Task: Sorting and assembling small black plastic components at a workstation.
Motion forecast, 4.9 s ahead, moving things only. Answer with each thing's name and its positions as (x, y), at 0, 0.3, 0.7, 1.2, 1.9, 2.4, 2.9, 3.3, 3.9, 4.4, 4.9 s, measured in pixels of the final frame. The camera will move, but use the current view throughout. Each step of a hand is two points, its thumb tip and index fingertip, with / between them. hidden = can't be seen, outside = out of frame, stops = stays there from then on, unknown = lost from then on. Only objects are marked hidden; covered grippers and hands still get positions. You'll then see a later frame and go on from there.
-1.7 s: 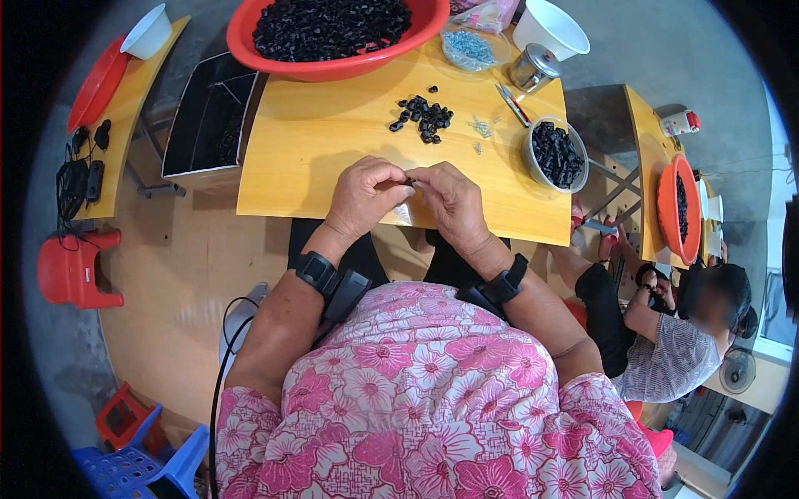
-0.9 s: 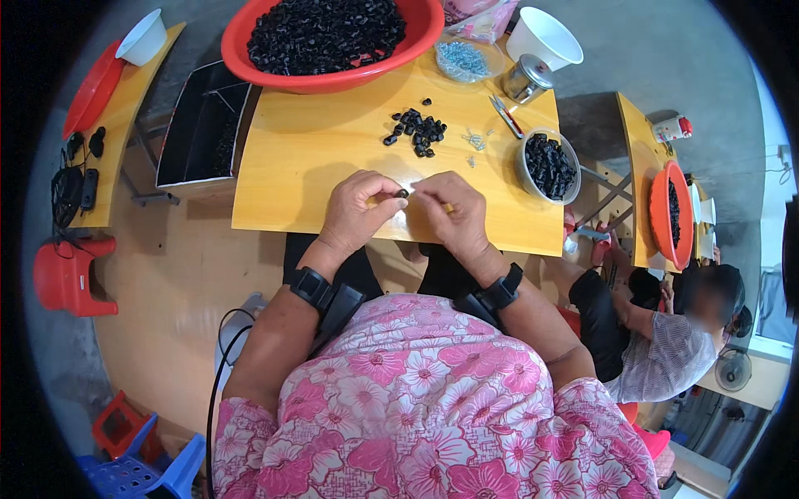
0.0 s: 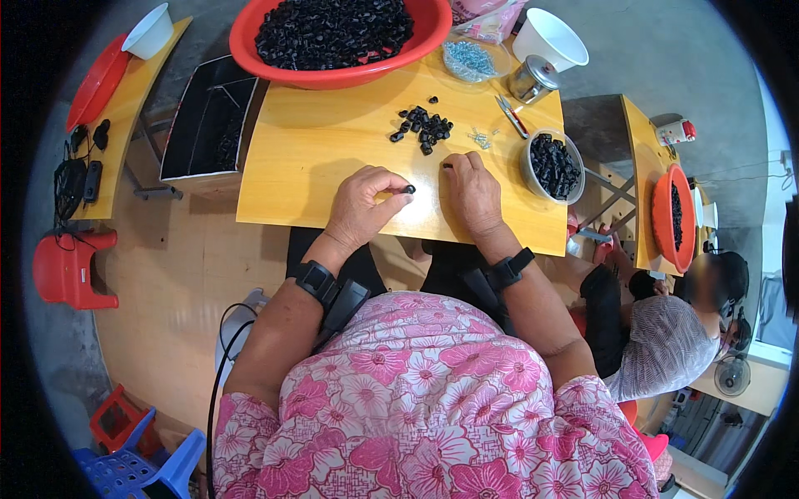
small black plastic cap: (447, 166) (424, 186) (416, 189) (413, 189) (412, 185) (412, 183) (411, 183) (411, 179) (408, 180) (411, 182) (408, 188)
left hand: (408, 199)/(402, 193) (408, 201)/(402, 193) (410, 203)/(402, 195) (406, 201)/(399, 195) (407, 195)/(398, 193) (405, 193)/(399, 191) (401, 192)/(398, 189) (403, 187)/(399, 186) (400, 182)/(398, 182) (414, 198)/(409, 169) (399, 192)/(410, 171)
right hand: (447, 172)/(448, 166) (431, 190)/(428, 185) (422, 190)/(419, 187) (421, 198)/(415, 186) (402, 205)/(411, 175) (405, 203)/(412, 174) (403, 205)/(408, 177) (404, 200)/(408, 169) (401, 203)/(407, 171) (408, 200)/(412, 172) (406, 207)/(407, 175)

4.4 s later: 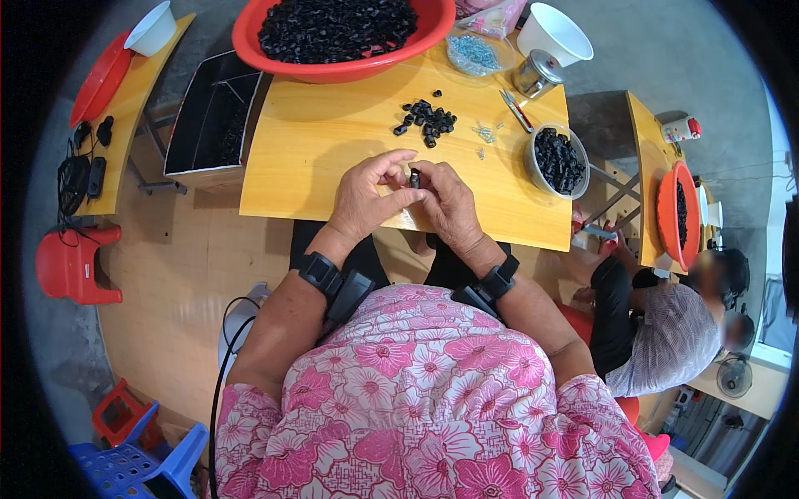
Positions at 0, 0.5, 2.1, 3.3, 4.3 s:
left hand: (418, 192)/(413, 162) (403, 185)/(414, 164) (407, 188)/(415, 164) (420, 197)/(417, 165) (417, 190)/(412, 172)

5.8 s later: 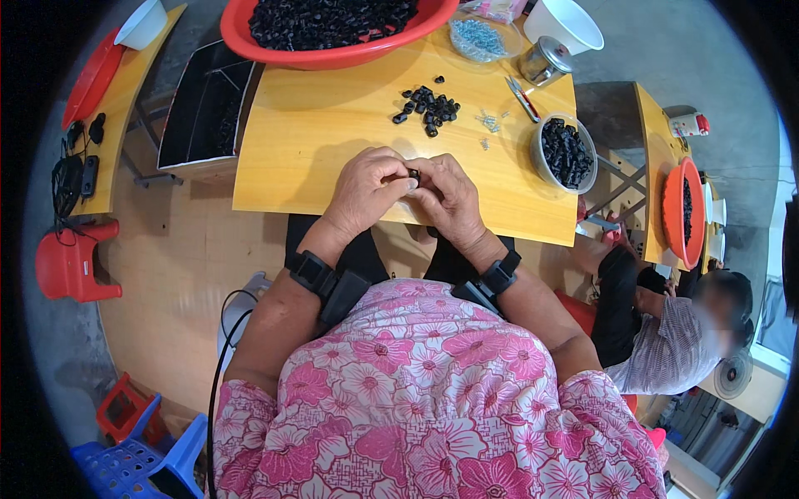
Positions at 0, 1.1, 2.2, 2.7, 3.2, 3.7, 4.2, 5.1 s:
small black plastic piece: (413, 175) (414, 171) (414, 173) (417, 175) (415, 177) (413, 176) (454, 164) hidden
small black plastic cap: (415, 172) (416, 169) (416, 168) (417, 168) (415, 170) (413, 172) (456, 159) hidden
left hand: (407, 181)/(400, 180) (410, 180)/(403, 173) (405, 175)/(401, 174) (425, 198)/(417, 157) (423, 195)/(419, 154) (421, 191)/(413, 164) (411, 196)/(412, 162) (410, 193)/(416, 168)
right hand: (407, 194)/(410, 163) (425, 172)/(414, 164) (405, 189)/(414, 161) (415, 186)/(417, 159) (415, 187)/(415, 158) (413, 186)/(408, 162) (452, 170)/(456, 150) (494, 139)/(490, 126)

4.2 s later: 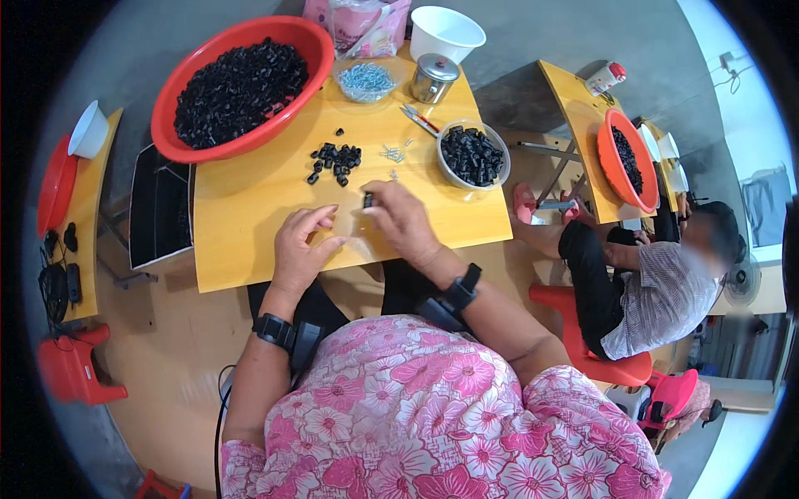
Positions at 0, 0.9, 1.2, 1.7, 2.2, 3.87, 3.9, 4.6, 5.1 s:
small black plastic piece: (342, 180) (342, 180) (342, 180) (345, 183) (342, 207) (341, 220) stops
left hand: (342, 242)/(334, 212) (339, 239)/(338, 217) (342, 240)/(340, 217) (342, 236)/(338, 216) (336, 226)/(329, 204) stops
right hand: (368, 208)/(365, 189) (399, 167)/(391, 157) (350, 187)/(352, 176) (351, 189)/(355, 179) (348, 212)/(350, 204) (403, 182)/(403, 176) stops

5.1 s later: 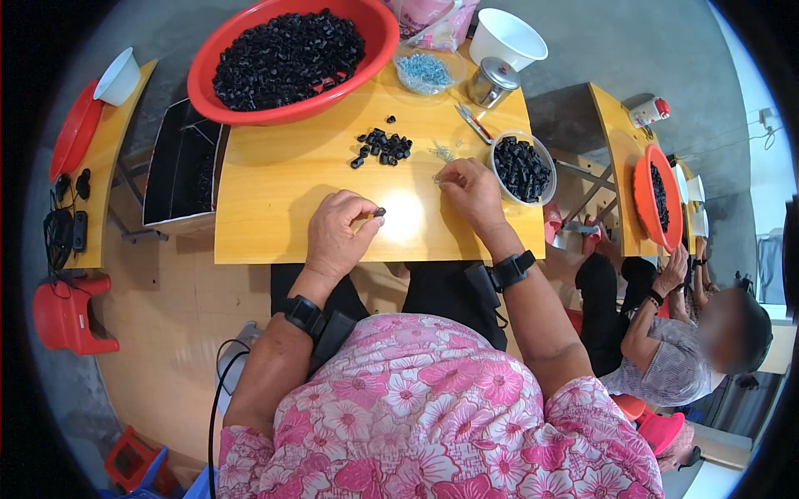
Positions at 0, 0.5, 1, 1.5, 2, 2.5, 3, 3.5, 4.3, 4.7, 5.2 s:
tiny metal spring: hidden (438, 180) (425, 188) (411, 195) (396, 203) (393, 206) (389, 209) (385, 212) hidden hidden hidden
right hand: (445, 183)/(445, 176) (449, 183)/(447, 180) (447, 186)/(445, 184) (426, 197)/(426, 199) (410, 208)/(404, 198) (390, 221)/(380, 209) (392, 223)/(377, 212) (391, 215)/(382, 207) (395, 216)/(383, 197) (396, 212)/(387, 201) (398, 167)/(395, 160)

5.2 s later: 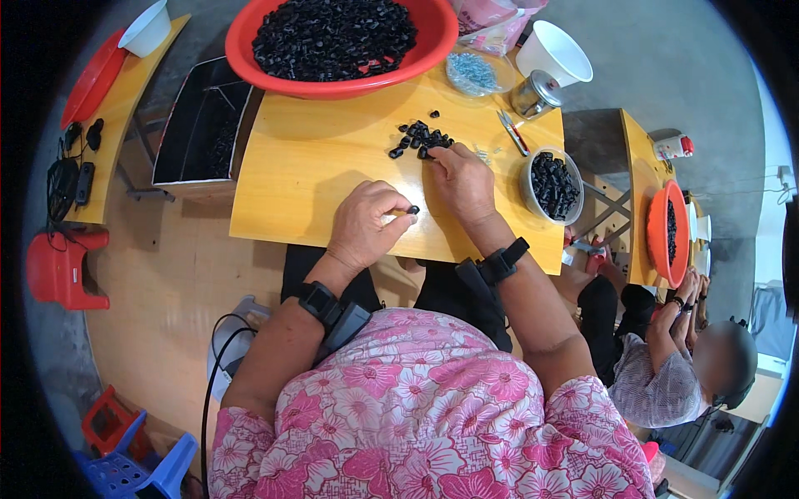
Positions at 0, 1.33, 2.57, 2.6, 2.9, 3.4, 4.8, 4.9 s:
small black plastic cap: (423, 152) (428, 206) (419, 209) (418, 209) (416, 207) (414, 200) stops
right hand: (434, 163)/(433, 156) (428, 213)/(424, 197) (428, 210)/(412, 198) (427, 211)/(411, 199) (423, 219)/(409, 196) (413, 216)/(407, 183) (406, 217)/(415, 192) (405, 218)/(414, 193)

